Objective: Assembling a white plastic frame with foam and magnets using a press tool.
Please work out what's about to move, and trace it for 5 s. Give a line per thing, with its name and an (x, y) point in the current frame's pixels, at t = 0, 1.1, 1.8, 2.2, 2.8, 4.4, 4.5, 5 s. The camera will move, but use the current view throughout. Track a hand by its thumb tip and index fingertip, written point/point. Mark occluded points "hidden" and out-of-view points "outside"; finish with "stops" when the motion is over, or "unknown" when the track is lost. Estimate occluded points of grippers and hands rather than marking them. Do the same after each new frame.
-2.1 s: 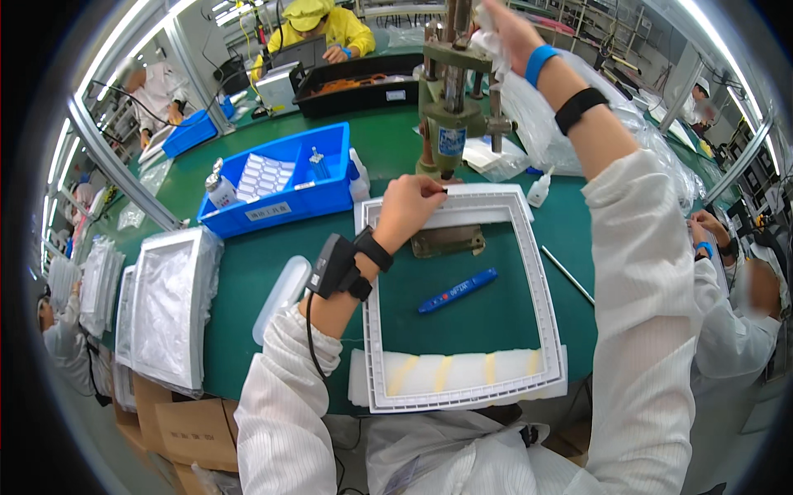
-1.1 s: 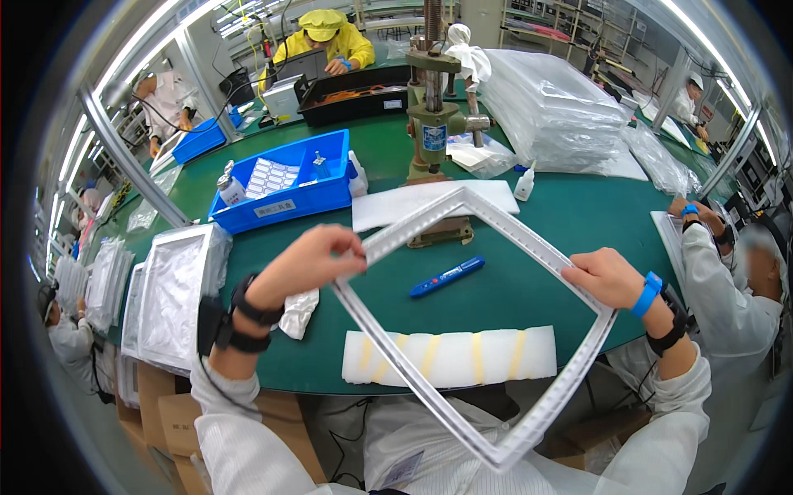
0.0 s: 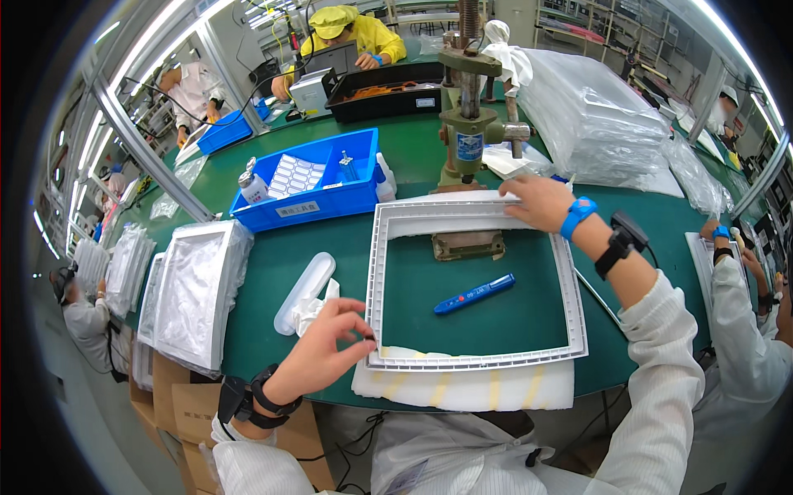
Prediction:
press lever with cloth-wrapped handle: (509, 67) (518, 70) (548, 131) (547, 122) (548, 135) (551, 144) (549, 150) (542, 181)
small black magnet piece: (370, 338) (471, 193) stops
left hand: (373, 345)/(371, 336) (471, 200)/(465, 194) (473, 200)/(465, 193) (465, 200)/(459, 192) stops
right hand: (513, 203)/(510, 193) (508, 10)/(512, 11) (572, 93)/(571, 86) (566, 70)/(569, 72) (573, 94)/(577, 90) (573, 119)/(569, 111) (576, 124)/(572, 117) (555, 226)/(560, 218)

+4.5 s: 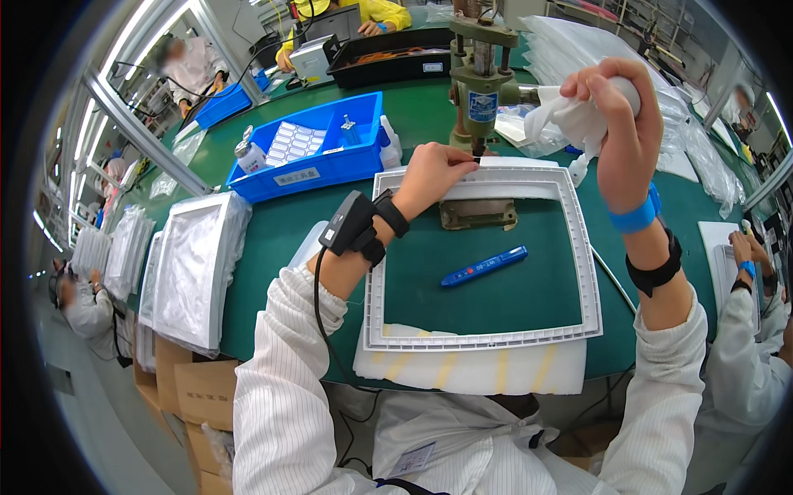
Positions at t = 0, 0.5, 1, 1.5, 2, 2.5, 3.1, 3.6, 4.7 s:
press lever with cloth-wrapped handle: (567, 111) (555, 147) (563, 127) (547, 150) (545, 144) (541, 158) (542, 163) (540, 161) (529, 32)
small black magnet piece: (477, 161) (476, 161) (478, 160) (478, 161) (481, 161) (482, 163) (479, 163) (478, 163) (450, 169)
left hand: (474, 166)/(470, 160) (473, 167)/(467, 161) (474, 166)/(469, 159) (476, 166)/(470, 159) (479, 168)/(475, 162) (479, 169)/(475, 161) (477, 168)/(471, 160) (476, 169)/(472, 163) (446, 175)/(442, 168)
right hand: (597, 85)/(592, 78) (571, 195)/(577, 187) (591, 137)/(594, 129) (585, 202)/(577, 195) (573, 215)/(559, 221) (539, 229)/(541, 229) (536, 229)/(539, 230) (531, 229)/(535, 231) outside

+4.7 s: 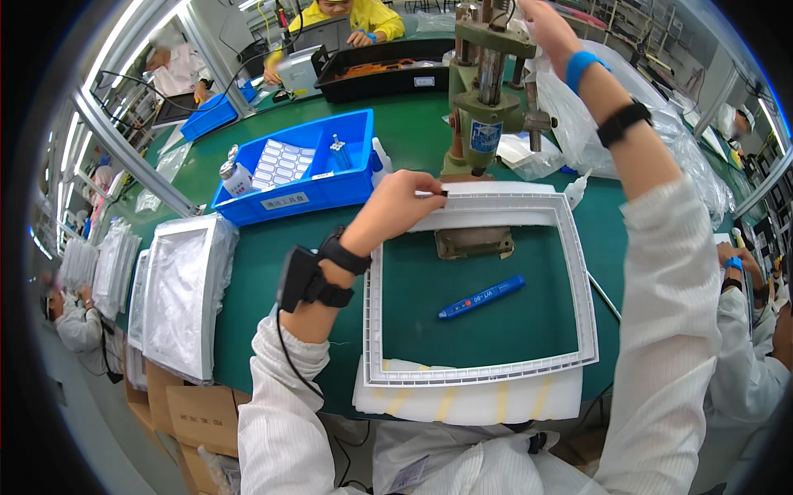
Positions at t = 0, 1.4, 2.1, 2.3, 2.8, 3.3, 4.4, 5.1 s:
white rectangular plastic frame: (478, 287) (477, 309) (465, 306) (477, 304) stops
press lever with cloth-wrapped handle: (530, 49) (527, 52) (527, 52) (537, 58) (548, 56) (607, 105) (626, 182) (606, 199)
small black magnet piece: (444, 193) (372, 392) (445, 182) (476, 182) stops
left hand: (440, 200)/(435, 191) (367, 402)/(374, 392) (453, 190)/(447, 184) (475, 189)/(468, 184) (472, 194)/(467, 185) (472, 189)/(463, 180) stops
right hand: (528, 1)/(520, 8) (513, 197)/(518, 190) (549, 23)/(544, 25) outside/(518, 3) outside (574, 15)/(579, 6) (614, 96)/(608, 72) (603, 153)/(617, 129)

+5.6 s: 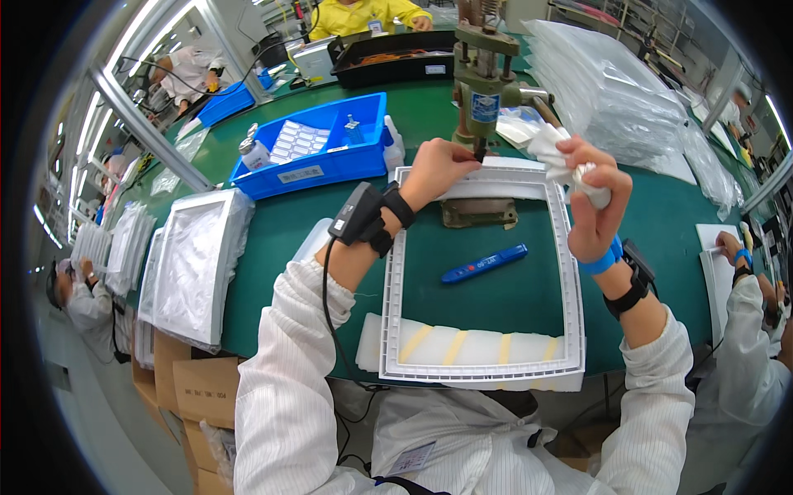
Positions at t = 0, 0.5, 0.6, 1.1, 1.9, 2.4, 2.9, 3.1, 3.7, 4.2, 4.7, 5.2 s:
press lever with cloth-wrapped handle: (561, 146) (571, 132) (572, 129) (561, 152) (561, 148) (551, 167) (552, 167) (549, 168) (550, 166) (549, 164) (549, 163) (553, 37)
right hand: (577, 189)/(591, 174) (607, 162)/(596, 148) (609, 151)/(596, 135) (584, 212)/(577, 197) (572, 227)/(577, 232) (533, 241)/(541, 237) (534, 242)/(542, 238) (531, 240)/(539, 238) (529, 238)/(537, 235) (530, 239)/(539, 238) (534, 239)/(544, 238) outside

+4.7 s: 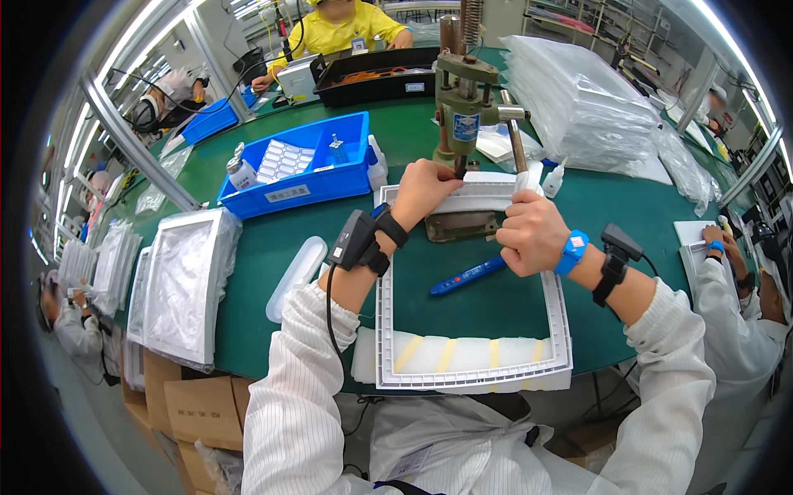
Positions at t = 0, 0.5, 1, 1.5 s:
press lever with cloth-wrapped handle: (524, 173) (526, 54) (492, 62) (505, 54)
small black magnet piece: (460, 176) (458, 174) (450, 177) (441, 180)
left hand: (460, 183)/(452, 177) (449, 180)/(442, 175) (456, 182)/(450, 176) (439, 187)/(436, 180)
right hand: (513, 246)/(522, 245) outside (508, 38)/(509, 35) (556, 293)/(572, 302)

